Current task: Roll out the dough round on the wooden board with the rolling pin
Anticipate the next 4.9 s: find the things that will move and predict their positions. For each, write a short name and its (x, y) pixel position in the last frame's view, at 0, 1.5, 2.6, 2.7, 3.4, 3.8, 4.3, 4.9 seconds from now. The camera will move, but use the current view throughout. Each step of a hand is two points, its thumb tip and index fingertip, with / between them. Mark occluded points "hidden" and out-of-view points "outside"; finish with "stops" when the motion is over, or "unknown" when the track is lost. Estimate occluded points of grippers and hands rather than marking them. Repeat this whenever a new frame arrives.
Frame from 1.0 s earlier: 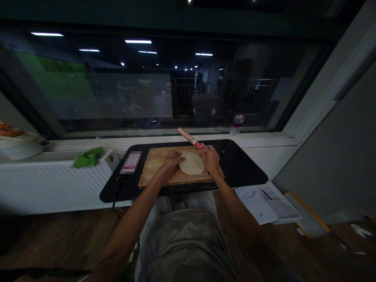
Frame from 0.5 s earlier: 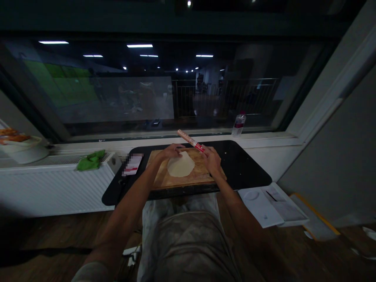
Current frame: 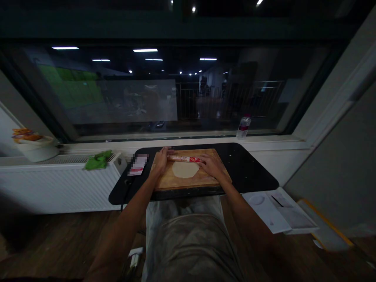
wooden rolling pin with red label: (186, 159) (189, 171) (189, 173) (188, 171) (189, 174) (188, 168) (189, 175) (189, 174)
left hand: (168, 147)/(173, 148) (172, 170)/(175, 169) (174, 167)/(176, 166) (174, 165)/(176, 164) (175, 171)/(176, 169) (174, 164)/(175, 166) (174, 167)/(176, 165) (173, 169)/(175, 169)
right hand: (198, 161)/(194, 157) (205, 162)/(203, 158) (204, 163)/(202, 160) (203, 161)/(202, 158) (205, 164)/(204, 162) (203, 158)/(202, 158) (206, 170)/(206, 168) (205, 166)/(205, 165)

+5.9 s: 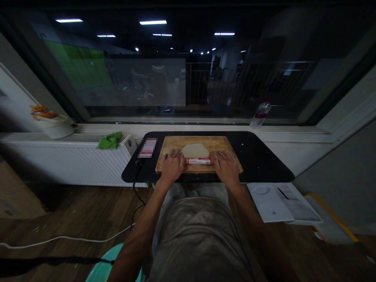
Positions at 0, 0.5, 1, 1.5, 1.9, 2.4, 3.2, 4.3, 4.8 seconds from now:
wooden rolling pin with red label: (197, 161) (197, 159) (197, 158) (198, 160) (198, 156) (197, 155) (202, 135) stops
left hand: (182, 156)/(183, 156) (182, 154)/(184, 153) (182, 151)/(184, 147) (182, 156)/(185, 153) (183, 147)/(183, 150) (179, 142)/(181, 143) (186, 148)/(187, 145) (189, 150)/(185, 147) (186, 149)/(184, 148)
right hand: (215, 156)/(213, 153) (214, 153)/(212, 155) (214, 150)/(212, 153) (214, 155)/(213, 153) (211, 147)/(210, 148) (207, 155)/(205, 152) (211, 145)/(210, 143) stops

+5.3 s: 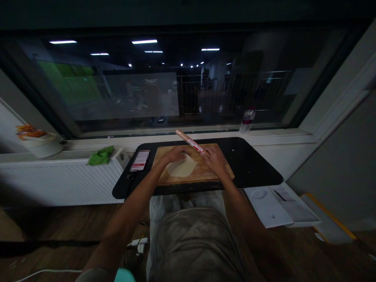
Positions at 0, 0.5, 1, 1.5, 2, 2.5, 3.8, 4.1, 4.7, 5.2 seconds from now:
wooden rolling pin with red label: (193, 143) (190, 147) (188, 158) (188, 162) (189, 165) (189, 164) (190, 159) (189, 159) (194, 143) (195, 142)
left hand: (184, 156)/(189, 155) (177, 150)/(178, 144) (173, 152)/(176, 149) (174, 159)/(175, 162) (175, 161)/(177, 161) (177, 159)/(179, 158) (179, 159)/(178, 156) (178, 159)/(177, 158) (192, 161)/(196, 161) (196, 162)/(200, 164)
right hand: (202, 152)/(201, 149) (201, 155)/(199, 151) (202, 155)/(199, 156) (203, 155)/(202, 157) (206, 159)/(205, 159) (205, 158)/(204, 157) (201, 153)/(201, 152) (199, 160)/(196, 156) (207, 151)/(203, 144) (207, 151)/(204, 144)

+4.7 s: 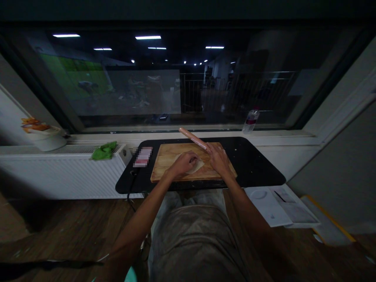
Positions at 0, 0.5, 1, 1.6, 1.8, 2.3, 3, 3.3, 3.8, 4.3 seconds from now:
wooden rolling pin with red label: (197, 141) (198, 141) (197, 140) (198, 140) (198, 141) (197, 141) (197, 141) (196, 142) (194, 144) (189, 150)
left hand: (194, 159)/(199, 159) (198, 160)/(202, 162) (199, 162)/(201, 163) (200, 165)/(201, 163) (199, 165)/(201, 163) (199, 166)/(203, 163) (192, 168)/(193, 167) (197, 175)/(194, 167) (204, 179)/(197, 169) (176, 168)/(178, 163)
right hand: (209, 150)/(206, 143) (209, 150)/(206, 142) (209, 149)/(206, 142) (209, 149)/(206, 142) (208, 149)/(206, 142) (208, 149)/(205, 143) (207, 149)/(204, 143) (207, 150)/(204, 144) (206, 151)/(203, 145) (203, 155)/(198, 149)

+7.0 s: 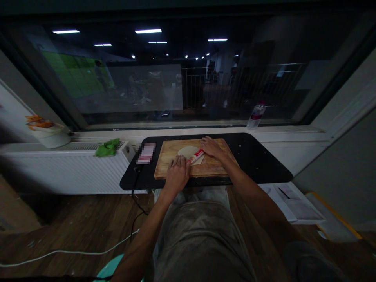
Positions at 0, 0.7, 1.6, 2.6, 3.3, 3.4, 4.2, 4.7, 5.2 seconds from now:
left hand: (188, 163)/(185, 157) (194, 168)/(189, 158) (193, 165)/(189, 157) (186, 152)/(185, 147) (187, 158)/(187, 152) (187, 157)/(187, 152) (189, 151)/(189, 147) (188, 157)/(188, 152) (188, 152)/(189, 148)
right hand: (201, 145)/(198, 145) (203, 144)/(199, 141) (208, 147)/(206, 144) (210, 147)/(209, 144) (216, 154)/(216, 151) (217, 156)/(217, 152) (217, 153)/(216, 150) (218, 163)/(218, 156) (217, 155)/(216, 156)

